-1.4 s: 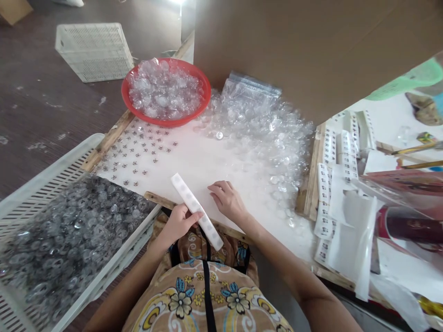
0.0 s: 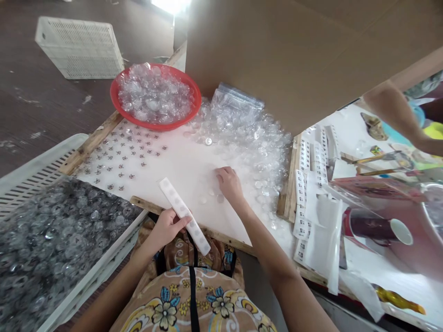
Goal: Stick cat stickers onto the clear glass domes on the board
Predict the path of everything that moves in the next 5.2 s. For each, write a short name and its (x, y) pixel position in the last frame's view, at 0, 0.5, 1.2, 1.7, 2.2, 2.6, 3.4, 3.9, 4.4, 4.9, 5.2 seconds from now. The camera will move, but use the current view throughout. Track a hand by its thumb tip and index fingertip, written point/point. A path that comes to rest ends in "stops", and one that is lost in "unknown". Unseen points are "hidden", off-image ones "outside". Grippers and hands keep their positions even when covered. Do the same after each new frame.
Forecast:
right hand: (221, 175)/(215, 171) (220, 174)/(215, 170) (231, 172)/(227, 168) (229, 172)/(226, 165) (224, 170)/(218, 170) (230, 169)/(227, 167) (227, 191)/(221, 185) (229, 199)/(224, 192) (224, 197)/(221, 192) (238, 190)/(234, 182) (246, 195)/(242, 187)

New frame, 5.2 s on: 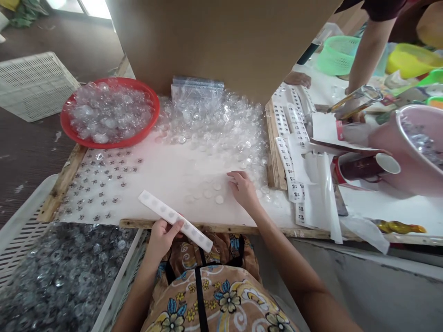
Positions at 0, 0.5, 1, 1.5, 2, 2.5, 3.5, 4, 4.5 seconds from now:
right hand: (232, 181)/(227, 175) (237, 181)/(232, 175) (231, 180)/(227, 175) (233, 183)/(231, 178) (237, 179)/(233, 177) (241, 189)/(235, 184) (232, 195)/(227, 190) (211, 181)/(205, 179) (213, 176)/(209, 171)

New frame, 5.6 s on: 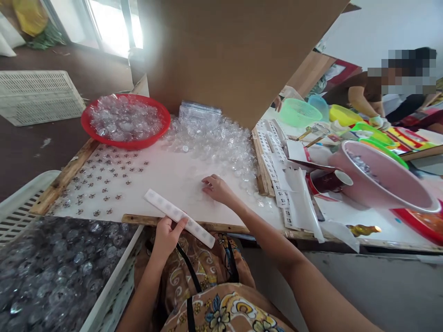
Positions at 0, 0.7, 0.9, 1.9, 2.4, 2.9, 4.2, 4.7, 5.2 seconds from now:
white cat sticker strip: (180, 218) (181, 217) (182, 218) (180, 216) (182, 218) (182, 217) (170, 253) (169, 236) (140, 231)
left hand: (188, 218)/(187, 217) (190, 215)/(184, 215) (189, 215)/(184, 215) (190, 214)/(184, 215) (190, 214)/(185, 214) (190, 215)/(185, 214) (166, 229)/(167, 236) (187, 230)/(197, 238) (168, 220)/(169, 216)
right hand: (205, 189)/(202, 183) (222, 180)/(216, 178) (223, 178)/(218, 175) (228, 181)/(223, 178) (229, 178)/(226, 175) (222, 179)/(215, 180) (208, 184)/(203, 182) (202, 209)/(203, 211) (198, 206)/(195, 199)

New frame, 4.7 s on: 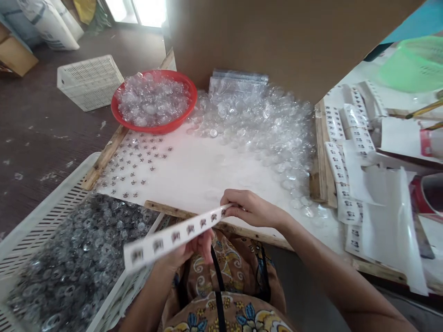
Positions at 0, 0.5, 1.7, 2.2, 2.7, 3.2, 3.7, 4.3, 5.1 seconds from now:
white cat sticker strip: (181, 234) (157, 221) (199, 204) (195, 205) (161, 214) (147, 229) (148, 226) (143, 227) (151, 218)
small cat sticker: hidden (209, 213) hidden hidden hidden (213, 194) (204, 198) (194, 195) (194, 195)
small cat sticker: hidden (199, 215) hidden hidden hidden (190, 219) (191, 218) (189, 215) (216, 178)
small cat sticker: hidden (188, 215) hidden hidden hidden (178, 220) (179, 220) (179, 217) (182, 211)
small cat sticker: hidden (177, 217) hidden hidden hidden (167, 222) (169, 221) (169, 220) (172, 214)
small cat sticker: hidden (165, 219) hidden hidden hidden (156, 224) (157, 222) (157, 222) (161, 215)
small cat sticker: hidden (152, 220) hidden hidden hidden (143, 227) (145, 224) (144, 225) (149, 217)
left hand: (200, 233)/(213, 241) (184, 215)/(187, 208) unknown
right hand: (223, 210)/(223, 213) (220, 203)/(216, 195) (203, 200)/(202, 197) (199, 200)/(199, 199) (199, 206)/(196, 203) (217, 192)/(218, 194) (209, 196)/(207, 199) (192, 213)/(192, 215) (217, 177)/(221, 179)

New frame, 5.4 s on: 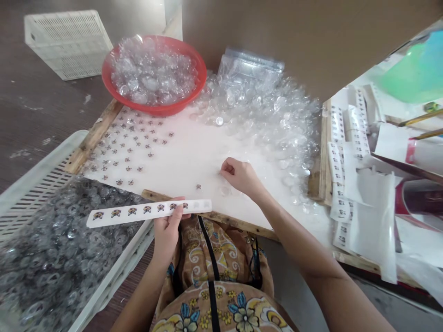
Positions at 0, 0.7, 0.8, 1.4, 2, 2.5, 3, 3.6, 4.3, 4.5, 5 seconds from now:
white cat sticker strip: (149, 211) (152, 210) (154, 208) (166, 203) (168, 201) (170, 198) (176, 194) stops
small cat sticker: (221, 172) (206, 178) stops
small cat sticker: (185, 206) (188, 205) (190, 205) (218, 162) (211, 166) stops
small cat sticker: (173, 207) (176, 206) (179, 207) (183, 202) (184, 201) (190, 198) (194, 195) (220, 155) (217, 156) (214, 158) (210, 162)
small cat sticker: (161, 207) (164, 206) (167, 206) (171, 201) (172, 199) (177, 197) (183, 193) stops
small cat sticker: (147, 209) (150, 208) (153, 207) (159, 200) (160, 198) (163, 196) (172, 193) stops
left hand: (181, 204)/(183, 199) (184, 204)/(183, 193) (184, 205)/(182, 191) (179, 200)/(187, 194) (180, 201)/(187, 193) (181, 200)/(183, 187) (184, 196)/(187, 189) stops
right hand: (223, 173)/(223, 174) (196, 191)/(193, 188) (191, 202)/(188, 200) (219, 161)/(220, 163) (215, 164)/(210, 162) (199, 195)/(195, 199) (196, 194)/(193, 194) (224, 152)/(226, 153) (222, 155)/(217, 155) (218, 156)/(212, 151) (188, 192)/(186, 192)

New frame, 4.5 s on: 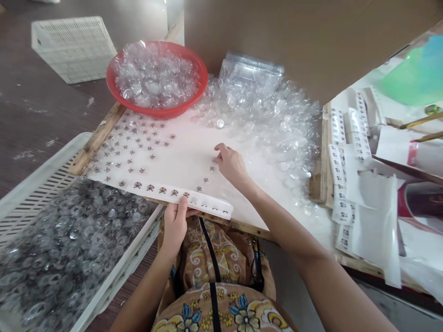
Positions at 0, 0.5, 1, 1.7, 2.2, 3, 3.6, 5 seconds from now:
white cat sticker strip: (180, 196) (179, 197) (177, 198) (178, 199) (181, 199) (179, 202) (185, 205) (184, 204)
small cat sticker: (186, 196) (185, 195) (207, 171) (228, 148) (222, 150) stops
small cat sticker: (174, 193) (174, 194) (172, 195) (172, 193) (174, 195) (183, 201) hidden (215, 184)
left hand: (185, 197)/(190, 195) (184, 197)/(189, 193) (177, 197)/(184, 194) (177, 196)/(183, 197) (178, 198)/(185, 198) (195, 204)/(199, 209) (199, 211)/(201, 216) (207, 215)/(204, 222)
right hand: (220, 158)/(214, 153) (190, 193)/(188, 193) (197, 189)/(195, 193) (231, 150)/(232, 151) (221, 153)/(217, 147) (186, 197)/(184, 199) (202, 203)/(199, 208) (186, 200)/(186, 199)

